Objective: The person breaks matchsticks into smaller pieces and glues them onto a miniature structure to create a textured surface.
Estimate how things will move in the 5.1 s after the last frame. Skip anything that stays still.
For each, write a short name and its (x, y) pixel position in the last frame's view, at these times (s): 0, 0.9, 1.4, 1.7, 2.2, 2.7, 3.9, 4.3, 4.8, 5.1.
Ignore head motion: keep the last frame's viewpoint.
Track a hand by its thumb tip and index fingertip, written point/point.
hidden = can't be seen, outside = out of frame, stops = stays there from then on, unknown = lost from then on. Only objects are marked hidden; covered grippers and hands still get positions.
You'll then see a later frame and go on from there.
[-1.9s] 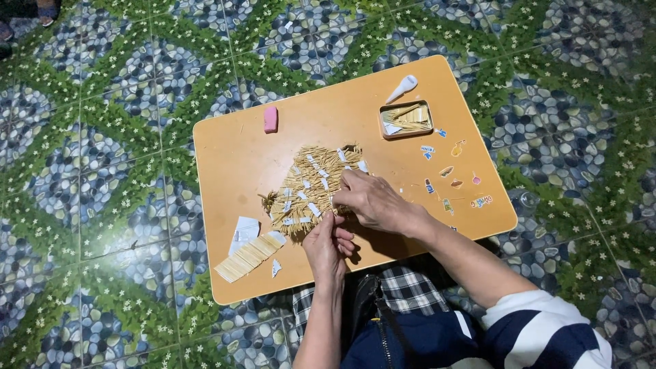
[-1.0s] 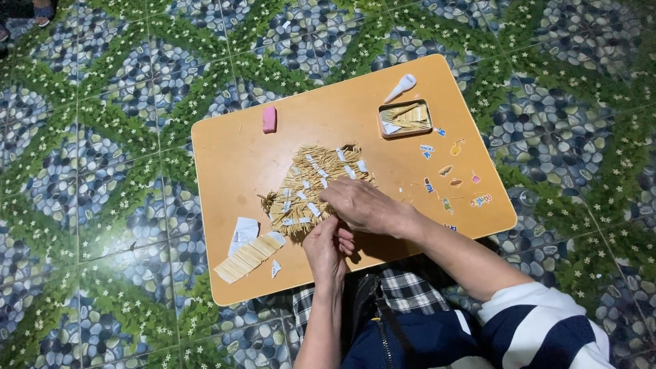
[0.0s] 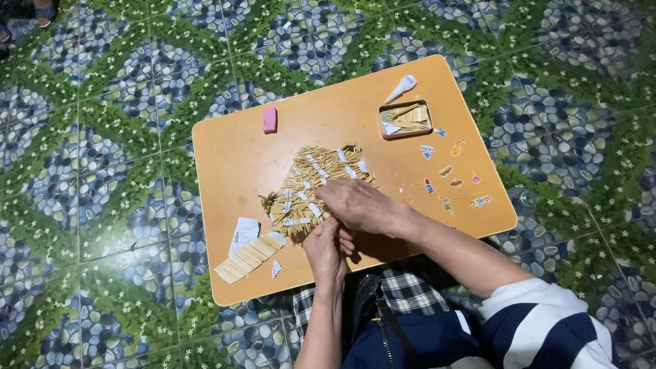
left hand: (336, 222)/(339, 223) (336, 224)/(338, 226) (335, 222)/(339, 223) (335, 221)/(338, 222) (335, 220)/(338, 222) (337, 221)/(341, 221) (332, 207)/(330, 201) (325, 207)/(324, 205) stops

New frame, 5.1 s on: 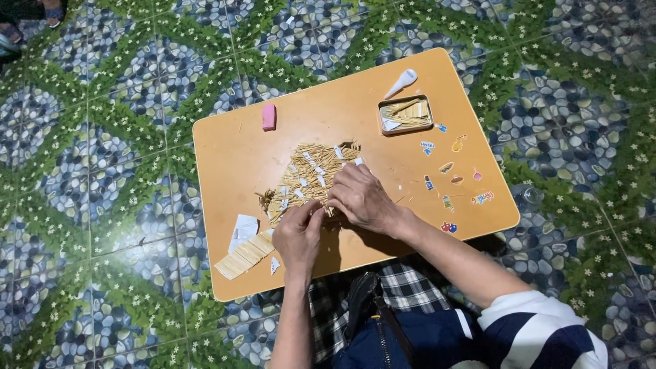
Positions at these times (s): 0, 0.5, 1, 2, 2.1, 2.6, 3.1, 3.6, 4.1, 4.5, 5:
left hand: (321, 210)/(317, 204) (341, 237)/(338, 230) (331, 218)/(333, 218) stops
right hand: (324, 201)/(338, 199) (325, 197)/(336, 197) (323, 201)/(336, 201) (329, 200)/(338, 199) (331, 207)/(337, 203) (331, 203)/(337, 202) (329, 204)/(339, 204) (330, 201)/(338, 202) (344, 200)/(343, 195) (330, 200)/(339, 198) (335, 192)/(339, 191)

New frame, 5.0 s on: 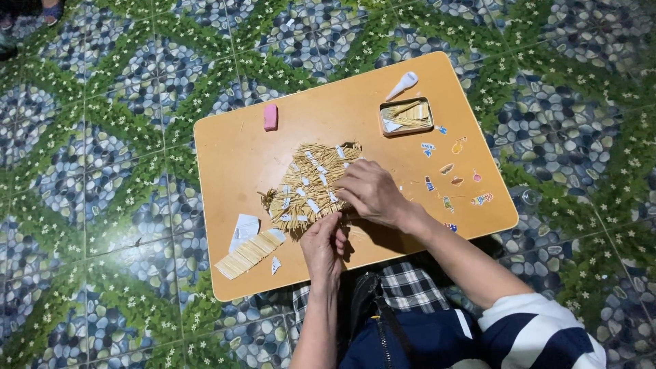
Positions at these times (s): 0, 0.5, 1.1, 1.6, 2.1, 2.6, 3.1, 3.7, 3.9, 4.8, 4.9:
right hand: (335, 190)/(340, 190) (366, 206)/(367, 207) (329, 194)/(339, 195) (330, 198)/(334, 195) (328, 197)/(335, 194) (326, 194)/(334, 194) (329, 197)/(337, 198) (330, 198)/(337, 202) (328, 199)/(338, 200) (367, 212)/(372, 216) (366, 201)/(364, 199)

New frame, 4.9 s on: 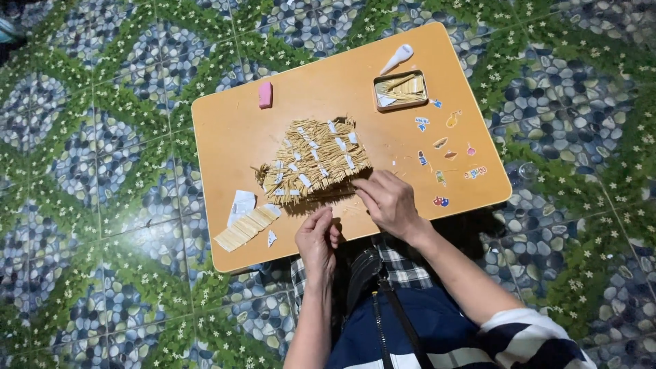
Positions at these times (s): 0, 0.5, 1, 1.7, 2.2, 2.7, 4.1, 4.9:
right hand: (356, 189)/(354, 186) (338, 180)/(332, 176) (328, 188)/(325, 186) (335, 184)/(335, 184) (334, 182)/(339, 185) (331, 181)/(337, 182) (331, 183)/(339, 187) (325, 183)/(334, 184)

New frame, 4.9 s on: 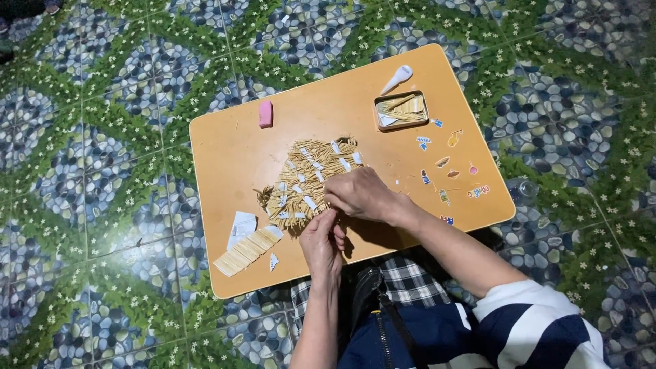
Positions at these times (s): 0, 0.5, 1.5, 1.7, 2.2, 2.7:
small thin matchstick piece: hidden (350, 218) (348, 227) (342, 226) (345, 216) (332, 202)
left hand: (329, 213)/(331, 212) (326, 223)/(326, 218) (343, 228)/(343, 227) (336, 228)/(337, 226) (337, 228)/(338, 221) (331, 216)/(335, 213)
right hand: (328, 196)/(336, 196) (357, 228)/(360, 226) (353, 227)/(354, 231) (350, 233)/(349, 228) (350, 214)/(349, 219) (333, 196)/(333, 198)

